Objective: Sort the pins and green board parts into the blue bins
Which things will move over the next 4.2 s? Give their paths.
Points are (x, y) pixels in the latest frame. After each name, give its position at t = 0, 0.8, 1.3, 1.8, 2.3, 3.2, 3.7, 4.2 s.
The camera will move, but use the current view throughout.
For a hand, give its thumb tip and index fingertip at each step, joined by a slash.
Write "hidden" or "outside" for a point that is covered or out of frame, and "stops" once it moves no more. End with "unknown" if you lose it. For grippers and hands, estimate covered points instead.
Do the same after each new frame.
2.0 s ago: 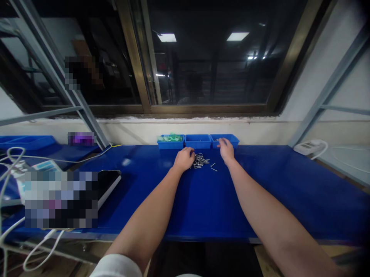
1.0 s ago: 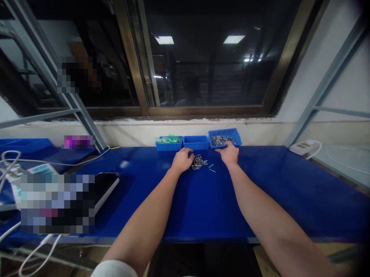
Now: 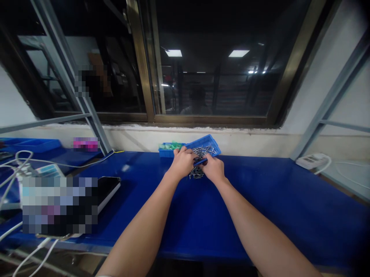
blue plastic bin of metal pins: (203, 148) (204, 149) (207, 148) (212, 148) (220, 146) (229, 152) (231, 152) (228, 151)
left hand: (193, 160)/(198, 160) (182, 142)/(182, 139) (189, 143)/(188, 142) (191, 146)/(192, 147) (186, 144)/(188, 144) (192, 186)/(192, 187) (221, 146)/(219, 146) (190, 153)/(190, 149)
right hand: (198, 164)/(203, 160) (204, 164)/(207, 159) (208, 162)/(210, 157) (215, 162)/(215, 157) (217, 160)/(220, 156) (226, 159)/(233, 151) (227, 158)/(233, 153) (221, 161)/(228, 150)

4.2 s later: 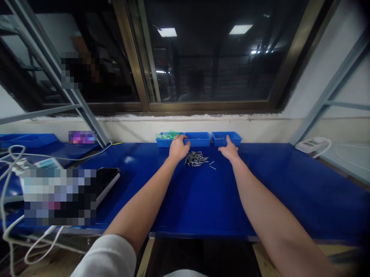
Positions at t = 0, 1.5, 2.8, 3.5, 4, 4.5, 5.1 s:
left hand: (188, 142)/(187, 138) (185, 151)/(185, 146) (198, 154)/(200, 153) (197, 151)/(199, 149) (192, 149)/(193, 147) (193, 138)/(192, 134) (194, 154)/(193, 151)
right hand: (219, 149)/(226, 137) (217, 147)/(218, 143) (199, 150)/(203, 157) (198, 148)/(199, 153) (200, 151)/(200, 151) (204, 153)/(203, 152) (199, 158)/(198, 156)

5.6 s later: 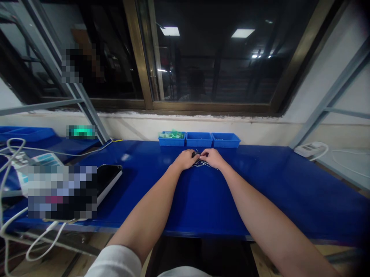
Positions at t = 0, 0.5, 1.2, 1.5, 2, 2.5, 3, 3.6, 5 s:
thin metal pin: hidden hidden (200, 150) (202, 149) (213, 148) hidden hidden (221, 152) hidden
left hand: (199, 155)/(197, 156) (199, 155)/(197, 155) (199, 150)/(199, 154) (199, 150)/(199, 153) (193, 148)/(193, 146) (189, 149)/(189, 146) (188, 149)/(189, 148) (189, 151)/(189, 150) (200, 157)/(197, 155)
right hand: (200, 158)/(200, 157) (201, 158)/(201, 157) (201, 148)/(202, 151) (202, 146)/(202, 151) (221, 136)/(215, 144) (237, 136)/(224, 136) (226, 149)/(227, 148) (225, 156)/(225, 151) (200, 156)/(200, 154)

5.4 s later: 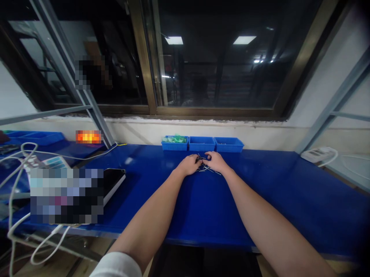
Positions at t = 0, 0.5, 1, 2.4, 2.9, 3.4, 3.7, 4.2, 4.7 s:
left hand: (202, 161)/(201, 160) (200, 161)/(200, 159) (201, 162)/(200, 159) (200, 156)/(198, 151) (192, 154)/(194, 152) (196, 156)/(195, 152) (204, 163)/(201, 156) (205, 163)/(202, 157) (205, 160)/(203, 157)
right hand: (203, 161)/(204, 156) (205, 160)/(204, 161) (205, 159)/(203, 160) (214, 143)/(211, 153) unknown

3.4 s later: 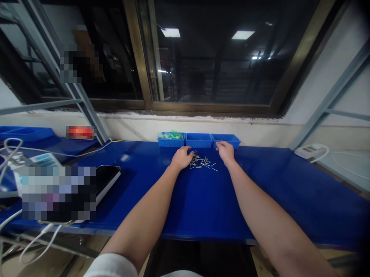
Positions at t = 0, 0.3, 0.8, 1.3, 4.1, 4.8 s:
left hand: (193, 152)/(192, 148) (201, 159)/(198, 153) (202, 160)/(199, 153) (202, 156)/(200, 154) (192, 154)/(192, 152) (193, 154)/(193, 155)
right hand: (217, 142)/(215, 144) (205, 156)/(207, 157) (204, 156)/(204, 157) (204, 147)/(204, 149) (232, 135)/(230, 135) unknown

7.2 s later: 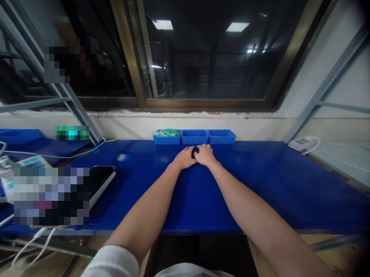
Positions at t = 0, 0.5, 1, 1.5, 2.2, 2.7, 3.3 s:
left hand: (198, 159)/(196, 147) (198, 160)/(197, 151) (194, 149)/(196, 147) (188, 147)/(192, 148) (191, 147)/(191, 142) (190, 149)/(189, 145) (198, 159)/(193, 149)
right hand: (196, 152)/(196, 149) (194, 151)/(194, 153) (198, 142)/(198, 152) (196, 145)/(195, 145) unknown

